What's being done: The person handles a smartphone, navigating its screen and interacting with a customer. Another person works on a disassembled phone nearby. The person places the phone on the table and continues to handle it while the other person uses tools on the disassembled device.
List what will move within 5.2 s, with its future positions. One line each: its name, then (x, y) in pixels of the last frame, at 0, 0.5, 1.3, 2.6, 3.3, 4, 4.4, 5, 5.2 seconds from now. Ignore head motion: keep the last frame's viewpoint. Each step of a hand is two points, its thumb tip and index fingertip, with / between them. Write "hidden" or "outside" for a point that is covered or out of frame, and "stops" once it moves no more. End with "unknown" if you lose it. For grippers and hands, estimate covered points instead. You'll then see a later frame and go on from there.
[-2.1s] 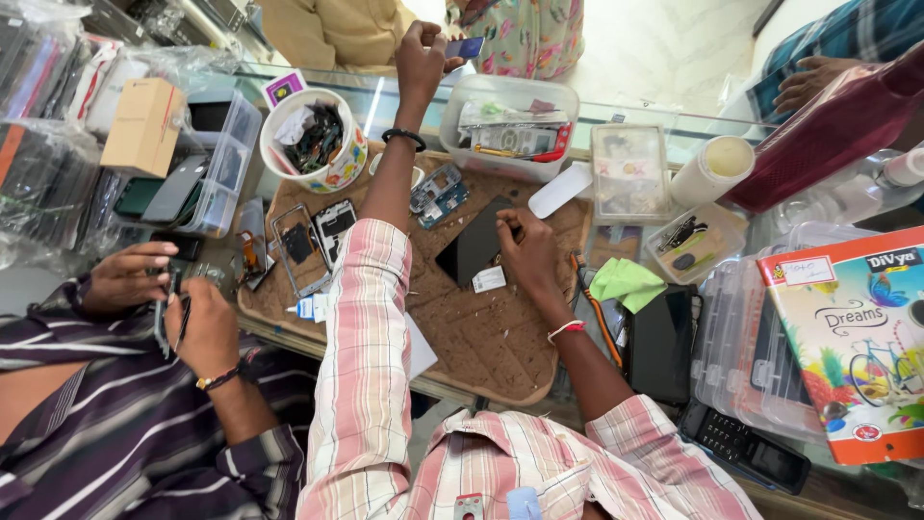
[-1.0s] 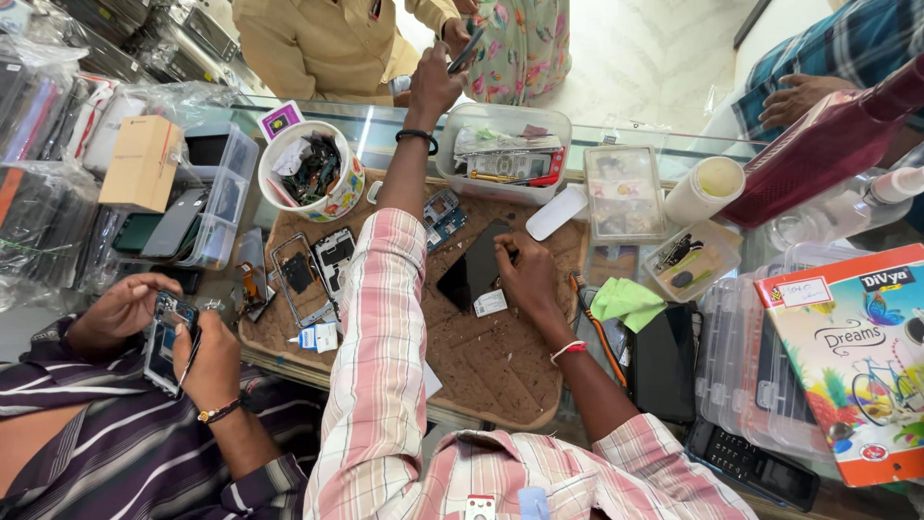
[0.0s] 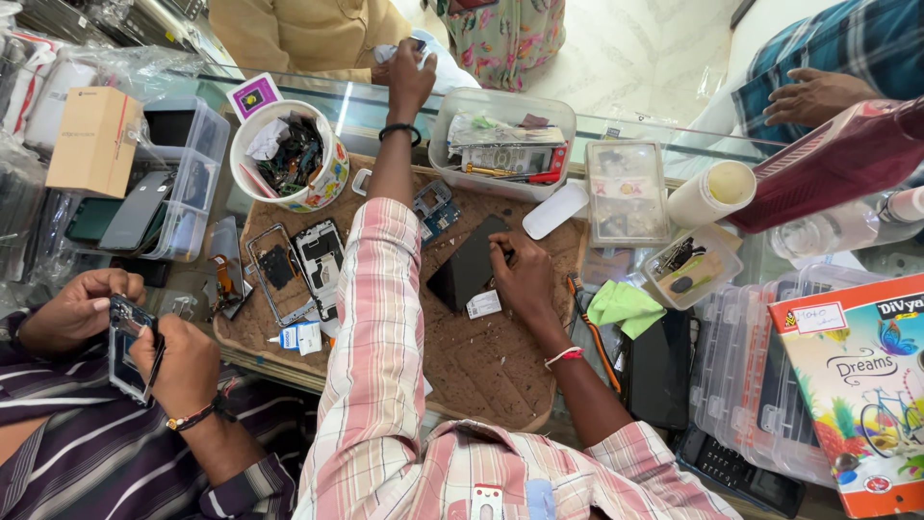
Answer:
small blue phone: (419, 48) (416, 44) (398, 71) stops
left hand: (446, 30)/(426, 20) (423, 21)/(413, 22) (496, 231)/(497, 223) (447, 224)/(452, 212) (451, 225)/(457, 212) (451, 225)/(457, 213) (452, 223)/(458, 210) (449, 220)/(457, 208) (458, 223)/(462, 210)
right hand: (495, 246)/(495, 238) (495, 249)/(494, 241) (496, 258)/(504, 252) (520, 258)/(518, 270) (515, 257)/(510, 265) (512, 257)/(508, 261) (509, 254)/(514, 259) (518, 255)/(513, 245) (517, 256)/(511, 250)

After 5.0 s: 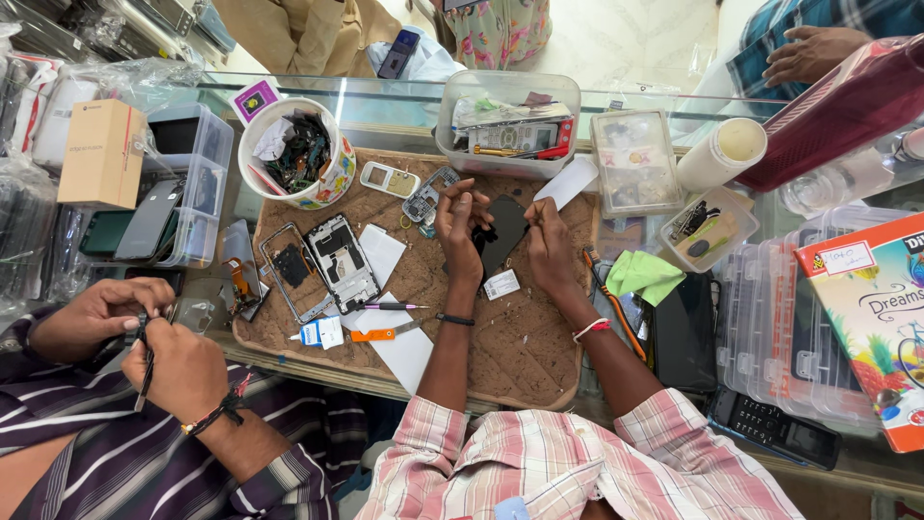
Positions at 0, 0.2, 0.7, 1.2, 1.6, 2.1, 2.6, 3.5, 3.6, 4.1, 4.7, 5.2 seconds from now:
black smartphone with red wallpaper: (470, 4) (470, 4) (470, 4) (470, 4) (470, 4) hidden hidden (384, 58) (380, 63) (498, 245) (516, 235) (510, 195)
left hand: (466, 196)/(472, 185) (475, 198)/(478, 185) (484, 200)/(484, 186) (473, 189)/(472, 175) (446, 40)/(446, 33) (399, 23)/(421, 23) (379, 32)/(414, 34) (390, 38)/(396, 38) (388, 54)/(394, 50) (461, 269)/(462, 237) (502, 192)/(505, 192) (434, 130)/(485, 133)
right hand: (536, 226)/(530, 217) (535, 228)/(529, 222) (530, 227)/(526, 218) (528, 230)/(523, 221) (533, 225)/(531, 218) (536, 226)/(540, 214) (537, 223)/(537, 212) (527, 224)/(526, 213) (529, 227)/(524, 215) (560, 214)/(519, 226) (560, 247)/(537, 218) (538, 262)/(529, 203)

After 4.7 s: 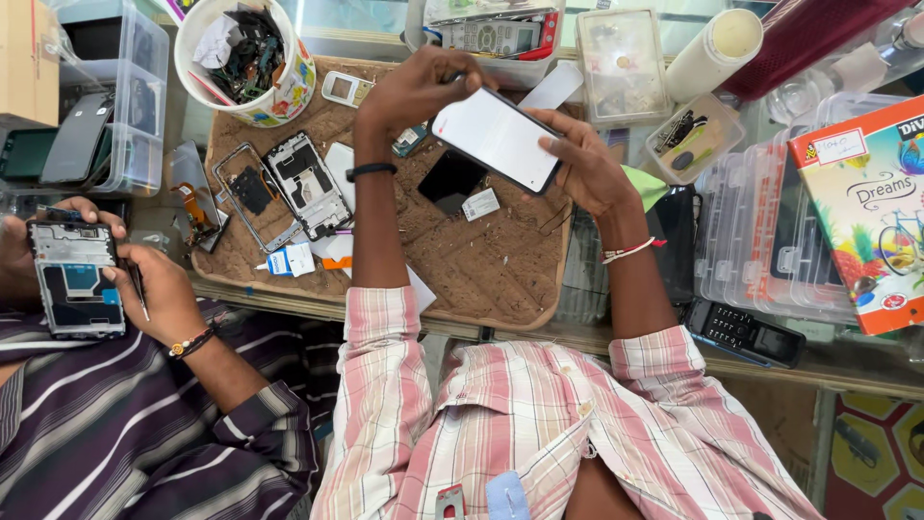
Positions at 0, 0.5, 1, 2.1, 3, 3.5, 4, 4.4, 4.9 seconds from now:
black smartphone with red wallpaper: (497, 139) (490, 92) (501, 114) (499, 117) (499, 126) (522, 114) (533, 111) stops
left hand: (482, 81)/(485, 85) (401, 3)/(461, 12) (447, 62)/(483, 32) (470, 90)/(467, 33) (466, 96)/(473, 40) (489, 99)/(519, 72) (508, 117)/(509, 82) (502, 120)/(513, 92) (498, 113)/(506, 87)
right hand: (546, 139)/(520, 113) (522, 159)/(512, 94) (513, 159)/(506, 107) (509, 151)/(506, 108) (506, 139)/(497, 114) (534, 128)/(523, 102) (550, 121)/(536, 103) (551, 120)/(537, 110) (552, 122)/(545, 108)

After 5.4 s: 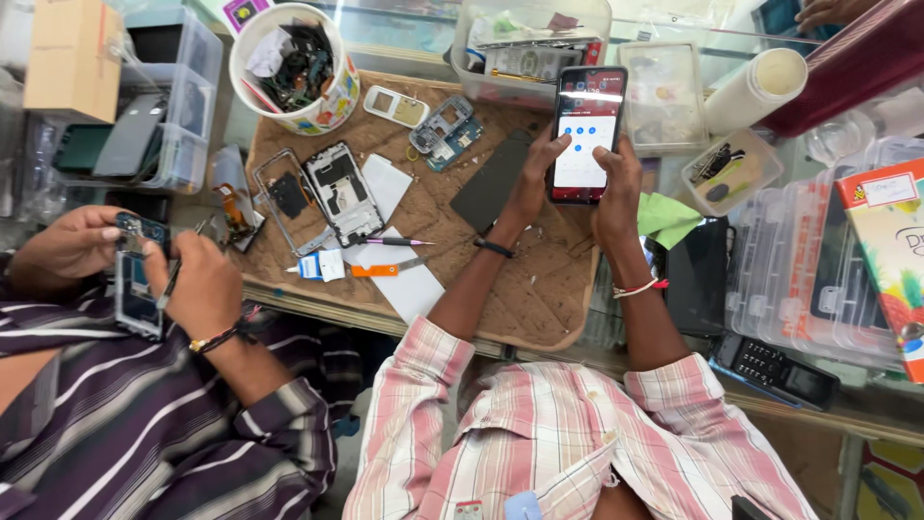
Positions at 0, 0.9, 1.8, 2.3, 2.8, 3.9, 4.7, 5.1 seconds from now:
black smartphone with red wallpaper: (586, 134) (575, 132) (567, 127) (575, 124) (579, 125) (573, 124) stops
left hand: (561, 140)/(574, 120) (551, 136)/(564, 112) (539, 120)/(561, 113) (542, 120)/(560, 110) (547, 122)/(565, 113) (540, 120)/(570, 124) (536, 119)/(569, 123) (533, 118)/(567, 124)
right hand: (601, 151)/(591, 131) (579, 152)/(578, 128) (560, 160)/(575, 119) (565, 160)/(582, 111) (567, 159)/(585, 112) (565, 164)/(581, 117) (566, 174)/(584, 113) (564, 177)/(581, 112)

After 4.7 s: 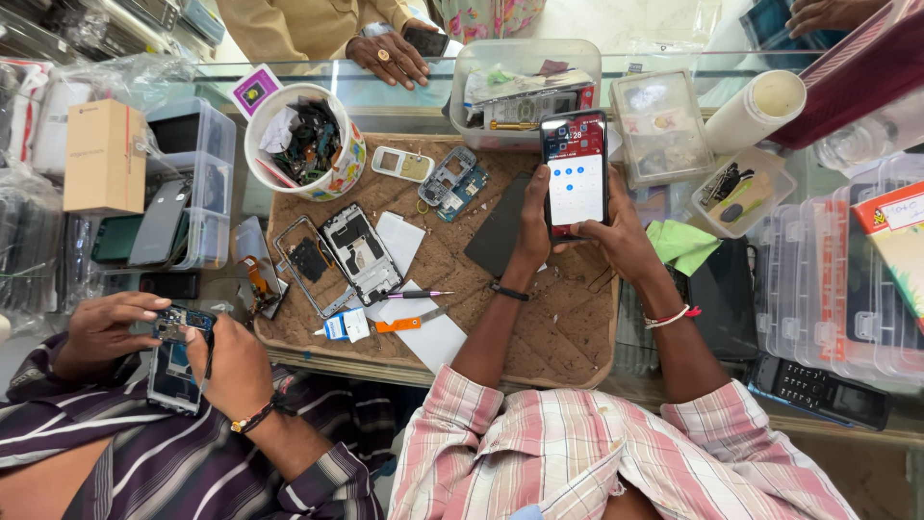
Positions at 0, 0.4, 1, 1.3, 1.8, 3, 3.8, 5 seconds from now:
black smartphone with red wallpaper: (575, 175) (573, 175) (573, 174) (573, 173) (554, 189) (551, 194) (548, 200) (545, 200)
left hand: (540, 174)/(572, 172) (537, 174)/(571, 172) (535, 178)/(552, 164) (538, 180)/(550, 164) (511, 172)/(516, 150) (513, 172)/(513, 151) (511, 171)/(524, 152) (519, 168)/(529, 157)
right hand: (576, 224)/(586, 162) (574, 227)/(583, 162) (572, 204)/(582, 159) (567, 214)/(579, 161) (557, 223)/(559, 185) (552, 224)/(554, 190) stops

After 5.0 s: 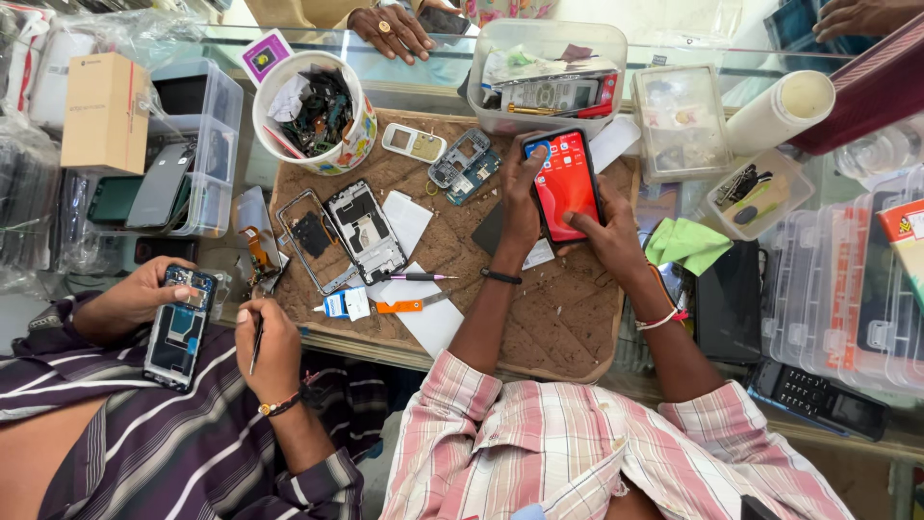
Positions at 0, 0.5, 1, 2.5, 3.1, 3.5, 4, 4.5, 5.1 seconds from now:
black smartphone with red wallpaper: (563, 186) (563, 185) (566, 186) (565, 187) (567, 189) (570, 190) (559, 190) (517, 177) (514, 179)
left hand: (540, 151)/(550, 141) (541, 150)/(551, 143) (541, 150)/(552, 142) (532, 149)/(548, 143) (530, 147)/(550, 142) (537, 149)/(556, 135) (500, 144)/(544, 111) (458, 143)/(497, 109) (457, 145)/(493, 114)
right hand: (567, 214)/(569, 184) (568, 212)/(570, 185) (569, 214)/(571, 187) (569, 215)/(571, 189) (569, 217)/(572, 195) (571, 214)/(570, 185) (578, 206)/(565, 188) (770, 214)/(635, 189) (625, 209)/(640, 145)

